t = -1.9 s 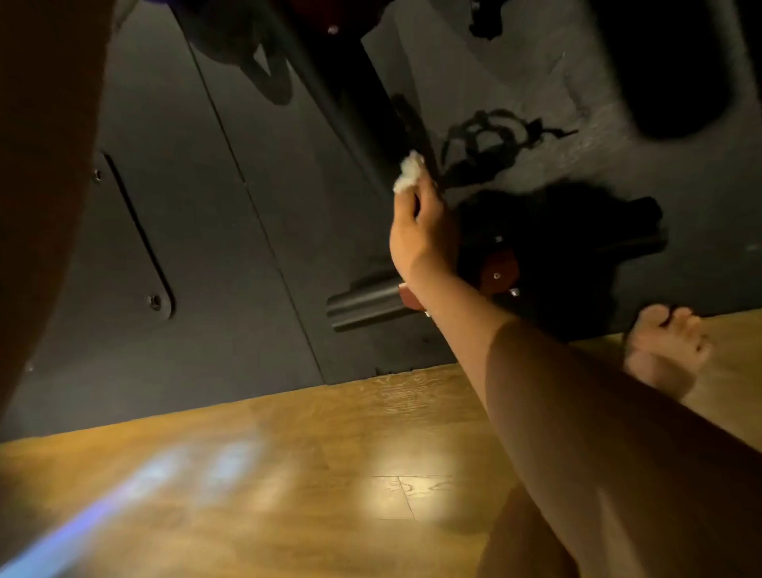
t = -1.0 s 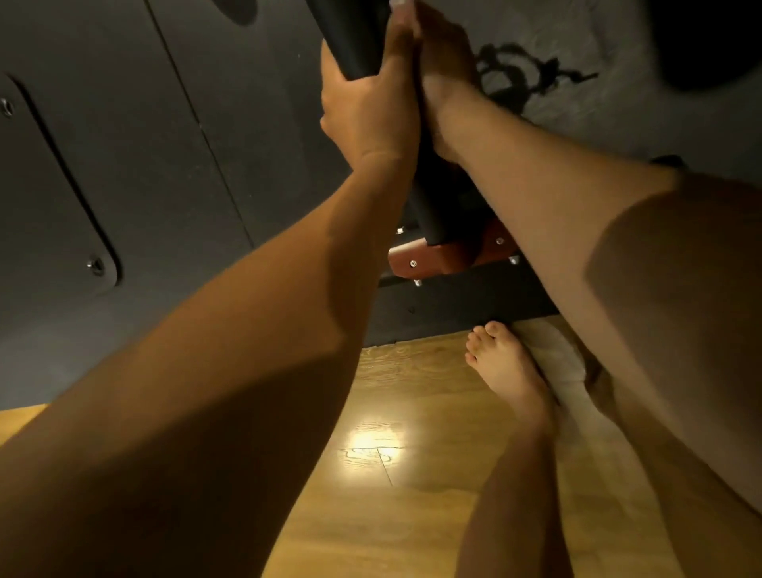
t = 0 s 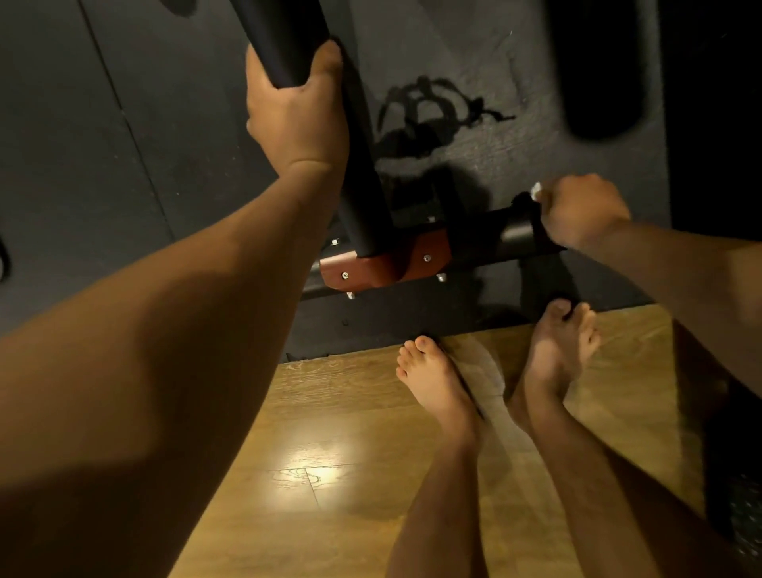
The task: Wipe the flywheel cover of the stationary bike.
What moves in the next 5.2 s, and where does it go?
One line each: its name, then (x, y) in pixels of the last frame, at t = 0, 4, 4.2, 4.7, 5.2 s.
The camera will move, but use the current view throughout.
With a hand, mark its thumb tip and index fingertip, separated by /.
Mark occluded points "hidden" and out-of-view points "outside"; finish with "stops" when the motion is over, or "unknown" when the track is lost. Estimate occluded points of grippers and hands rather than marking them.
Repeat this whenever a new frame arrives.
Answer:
white wet wipe: (537, 191) hidden (258, 267) (265, 265) (316, 354)
left hand: (335, 61)/(297, 42) (275, 321)/(260, 275) (266, 325)/(251, 283) (239, 351)/(234, 321) (193, 405)/(197, 378)
right hand: (554, 202)/(555, 201) (338, 271)/(348, 254) (266, 265)/(264, 259) (288, 279)/(273, 270) (333, 367)/(318, 359)

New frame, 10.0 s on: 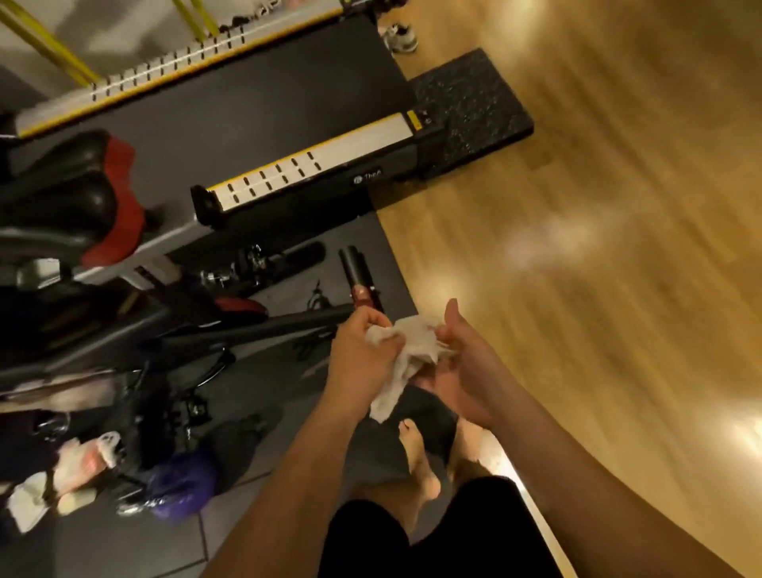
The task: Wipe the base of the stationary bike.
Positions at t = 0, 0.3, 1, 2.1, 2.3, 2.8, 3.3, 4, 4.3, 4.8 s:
white wet wipe: (402, 355) (392, 386) (381, 362) (386, 340) (376, 308) (370, 314) (371, 322) (369, 338) (368, 333) (371, 352)
left hand: (400, 337)/(390, 336) (381, 378)/(376, 374) (376, 359)/(377, 357) (342, 321)/(334, 306) (342, 320)/(334, 306) (357, 318)/(349, 301) (340, 320)/(338, 295) (334, 319)/(331, 303) stops
right hand: (441, 307)/(404, 327) (408, 372)/(399, 372) (376, 354)/(391, 340) (378, 336)/(391, 321) (364, 307)/(376, 294) (357, 324)/(376, 294) (357, 327)/(378, 303) (360, 338)/(372, 314) (373, 341)/(371, 333) (384, 362)/(380, 358)

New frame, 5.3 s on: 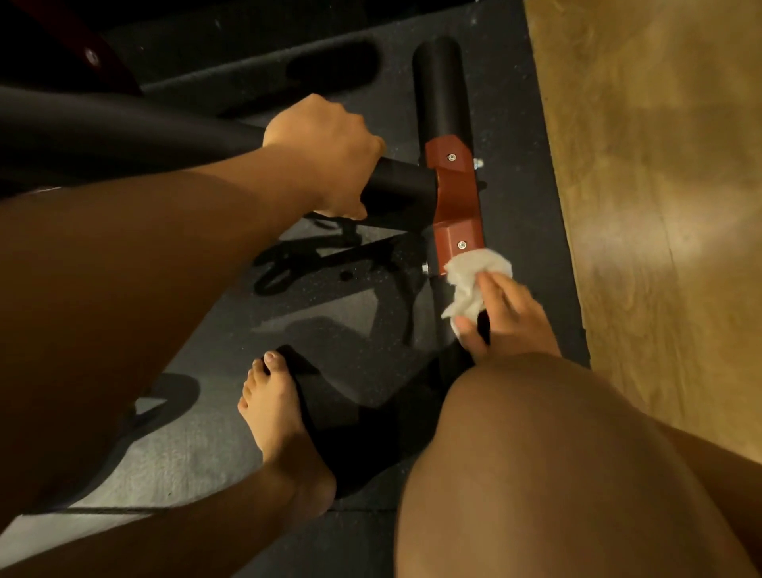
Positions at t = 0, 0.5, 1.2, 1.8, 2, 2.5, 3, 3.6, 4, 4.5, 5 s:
white wet wipe: (472, 281) (478, 288) (465, 140) (429, 105) (423, 80) (425, 63) (426, 45) (465, 95) (462, 294) (426, 261) (384, 147)
left hand: (366, 203)/(366, 155) (366, 201)/(364, 155) (368, 197)/(368, 153) (371, 191)/(372, 153) (372, 189)/(373, 153) (371, 189)/(368, 160) (369, 188)/(364, 159) (369, 187)/(363, 160) (369, 202)/(363, 160) (42, 494)/(5, 448) outside
right hand: (459, 314)/(477, 274) (441, 309)/(492, 258) (442, 136)/(461, 139) (435, 91)/(439, 60) (425, 72)/(444, 50) (409, 90)/(410, 73) (437, 53)/(439, 47) (468, 92)/(472, 105) (468, 299)/(471, 304) (424, 284)/(409, 265) (367, 142)/(379, 136)

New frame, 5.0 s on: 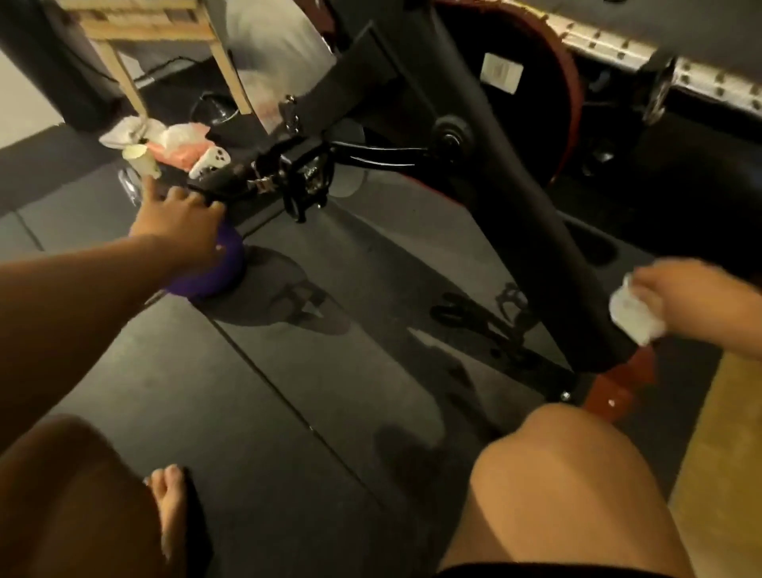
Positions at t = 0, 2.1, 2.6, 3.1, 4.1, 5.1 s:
white wet wipe: (635, 312) (567, 348) (436, 332) (221, 306) outside (166, 181)
left hand: (225, 254)/(218, 210) (327, 488)/(310, 450) unknown
right hand: (630, 302)/(633, 305) (561, 384)/(569, 373) unknown

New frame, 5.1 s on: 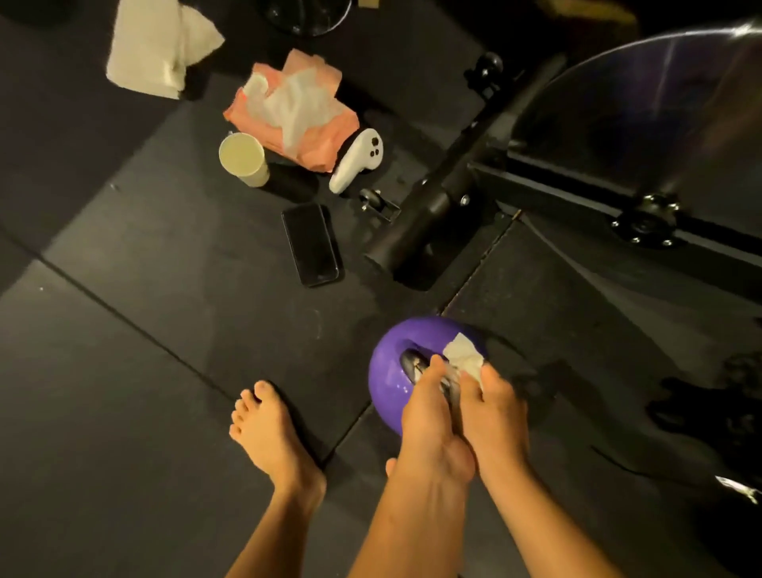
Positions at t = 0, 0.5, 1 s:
white wet wipe: (463, 356) (416, 318) (429, 239)
purple kettlebell: (417, 369) (294, 340) (132, 321)
left hand: (369, 376)/(401, 390) (273, 337)/(276, 342) (242, 363)/(235, 365)
right hand: (467, 375)/(463, 376) (415, 308)/(407, 304) (437, 231)/(435, 222)

